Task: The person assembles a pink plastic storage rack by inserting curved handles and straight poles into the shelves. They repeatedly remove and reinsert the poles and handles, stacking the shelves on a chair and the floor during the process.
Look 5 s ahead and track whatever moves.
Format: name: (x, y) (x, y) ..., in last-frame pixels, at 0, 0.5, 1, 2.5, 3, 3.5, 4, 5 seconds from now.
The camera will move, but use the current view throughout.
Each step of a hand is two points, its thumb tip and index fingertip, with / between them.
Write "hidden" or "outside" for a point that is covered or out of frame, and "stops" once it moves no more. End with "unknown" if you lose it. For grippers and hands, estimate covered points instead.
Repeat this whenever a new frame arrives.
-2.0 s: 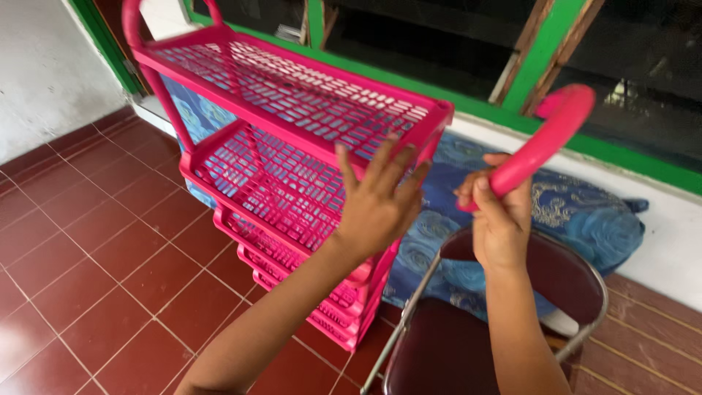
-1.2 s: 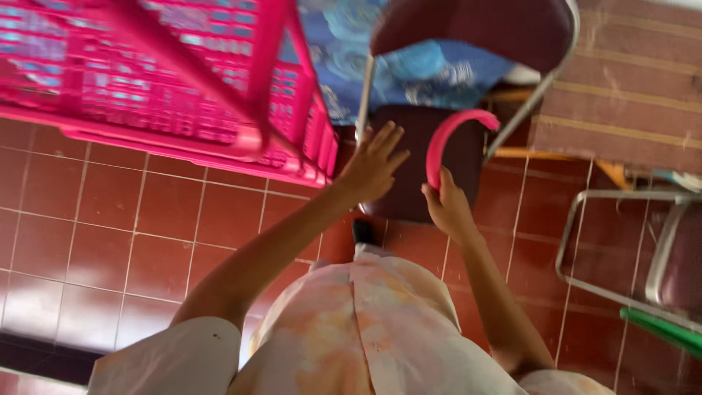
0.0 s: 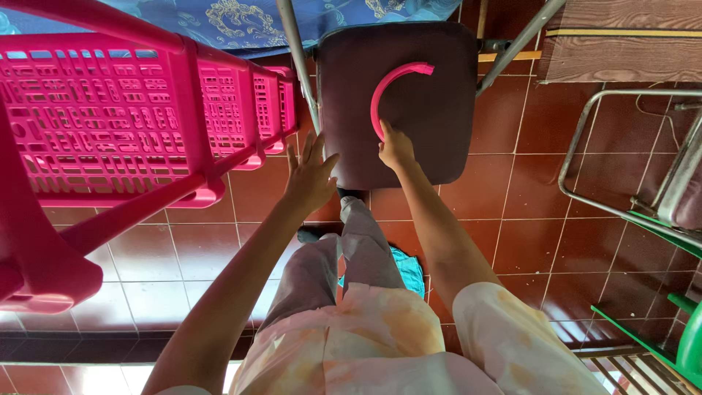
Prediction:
pink curved handle: (383, 83) (373, 84) (363, 54) stops
left hand: (335, 182)/(336, 157) (339, 175)/(343, 150) (335, 166)/(337, 135) outside outside outside outside outside
right hand: (380, 144)/(381, 120) (378, 146)/(382, 114) (346, 141)/(349, 113) outside outside outside outside outside

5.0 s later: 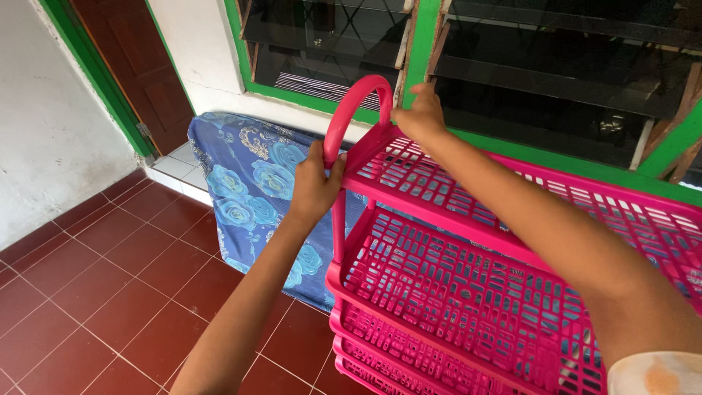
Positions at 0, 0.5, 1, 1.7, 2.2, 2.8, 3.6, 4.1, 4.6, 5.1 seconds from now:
pink curved handle: (363, 87) (358, 93) (338, 97) (268, 152) outside outside outside outside outside outside
left hand: (343, 154)/(331, 152) (336, 163)/(323, 157) (317, 167)/(302, 155) (245, 255)/(246, 239) outside outside outside outside outside outside
right hand: (392, 105)/(415, 83) (371, 126)/(383, 120) (359, 111)/(359, 95) (346, 176)/(340, 157) outside outside outside outside outside outside

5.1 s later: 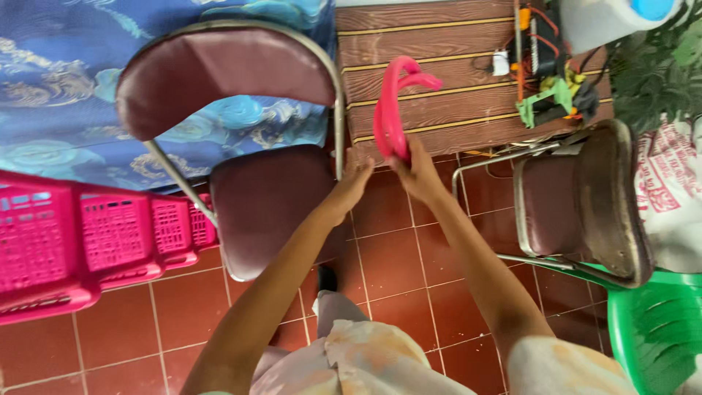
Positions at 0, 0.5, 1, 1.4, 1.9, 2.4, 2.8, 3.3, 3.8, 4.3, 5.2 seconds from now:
pink curved handle: (389, 88) (400, 85) (420, 78) (413, 78) stops
pink curved handle: (382, 121) (422, 93) (430, 90) (428, 95) (423, 99) stops
left hand: (370, 162)/(349, 151) (350, 156)/(332, 148) (332, 163)/(317, 155) (324, 160)/(311, 151) (299, 173)/(289, 152) outside outside outside outside outside outside
right hand: (391, 158)/(398, 140) (416, 120)/(418, 104) (420, 120)/(424, 98) (409, 131)/(419, 100) (356, 134)/(367, 93) outside outside outside outside outside outside

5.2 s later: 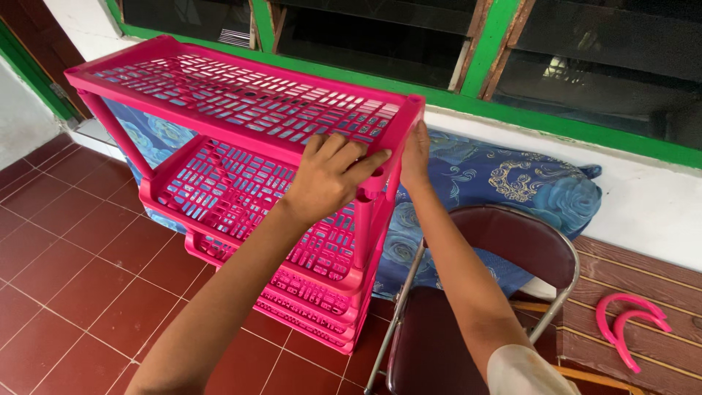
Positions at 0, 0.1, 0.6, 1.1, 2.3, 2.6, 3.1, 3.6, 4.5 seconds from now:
pink perforated plastic shelf: (252, 97) (256, 98) (242, 97) (216, 93) (255, 105) (247, 103) (220, 96) (212, 97) (262, 118)
left hand: (359, 172)/(384, 151) (359, 170)/(384, 151) (342, 179)/(367, 152) (275, 159)/(280, 125) (115, 113)/(111, 93) (116, 99)/(124, 88) (139, 92)/(162, 86) (188, 73)/(209, 68) (148, 49)/(183, 62)
right hand: (414, 121)/(403, 113) (415, 122)/(402, 112) (405, 124)/(394, 124) (429, 118)/(444, 87) (123, 110)/(91, 64) (121, 97)/(72, 64) (141, 103)/(101, 61) (122, 70)/(108, 54) (154, 89)/(136, 83)

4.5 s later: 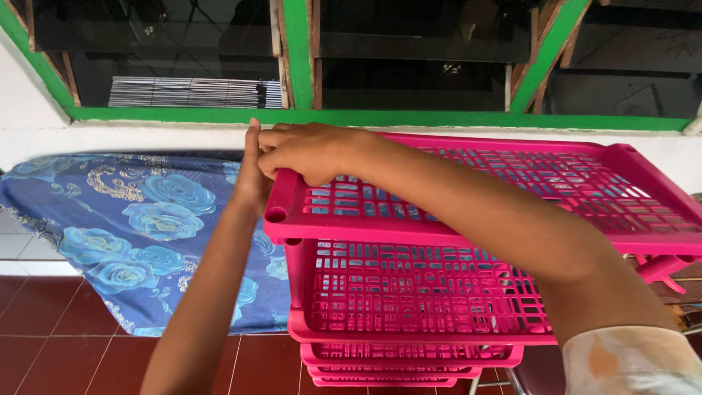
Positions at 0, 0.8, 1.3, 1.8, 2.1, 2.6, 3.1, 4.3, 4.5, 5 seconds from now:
pink perforated plastic shelf: (472, 187) (459, 168) (447, 164) (444, 144) (447, 143) (462, 159) (574, 236) outside outside (660, 388)
left hand: (257, 128)/(285, 134) (288, 152)/(305, 145) (268, 151)/(285, 143) (233, 138)/(254, 133) (230, 134)/(239, 136) (223, 156)/(234, 146) (347, 229)/(342, 196) outside/(599, 366) (606, 392)/(564, 355) (538, 380)/(517, 355)
right hand: (303, 180)/(286, 178) (538, 157)/(534, 135) (608, 146)/(623, 116) (640, 114)/(614, 118) (655, 107)/(630, 90) (693, 114)/(657, 109) outside outside outside outside

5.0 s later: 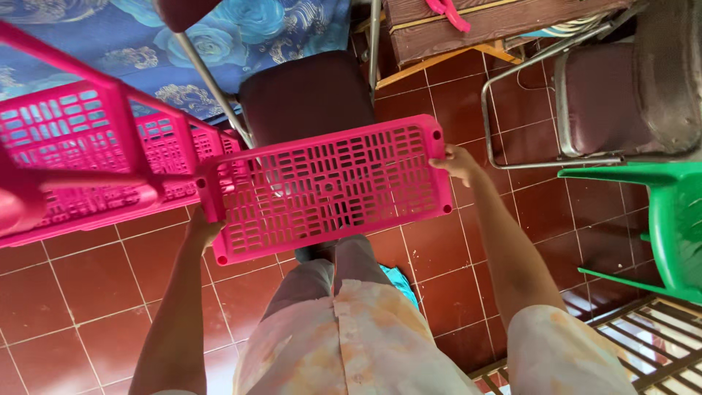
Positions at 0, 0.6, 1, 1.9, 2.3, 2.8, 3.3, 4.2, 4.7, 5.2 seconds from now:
pink perforated plastic shelf: (328, 188) (318, 166) (312, 160) stops
pink straight pole: (77, 178) (77, 178) (77, 178) (77, 178) (77, 178) (77, 178) outside outside outside outside
left hand: (229, 221)/(215, 203) (230, 205)/(208, 198) (223, 199)/(204, 192) (254, 186)/(216, 173) (215, 211)/(203, 190) outside (90, 211)/(46, 166) (82, 217)/(41, 159) outside (41, 130)/outside
right hand: (431, 163)/(434, 152) (403, 129)/(405, 126) (395, 124)/(399, 120) (350, 149)/(361, 118) (256, 179)/(241, 143) outside outside outside outside outside

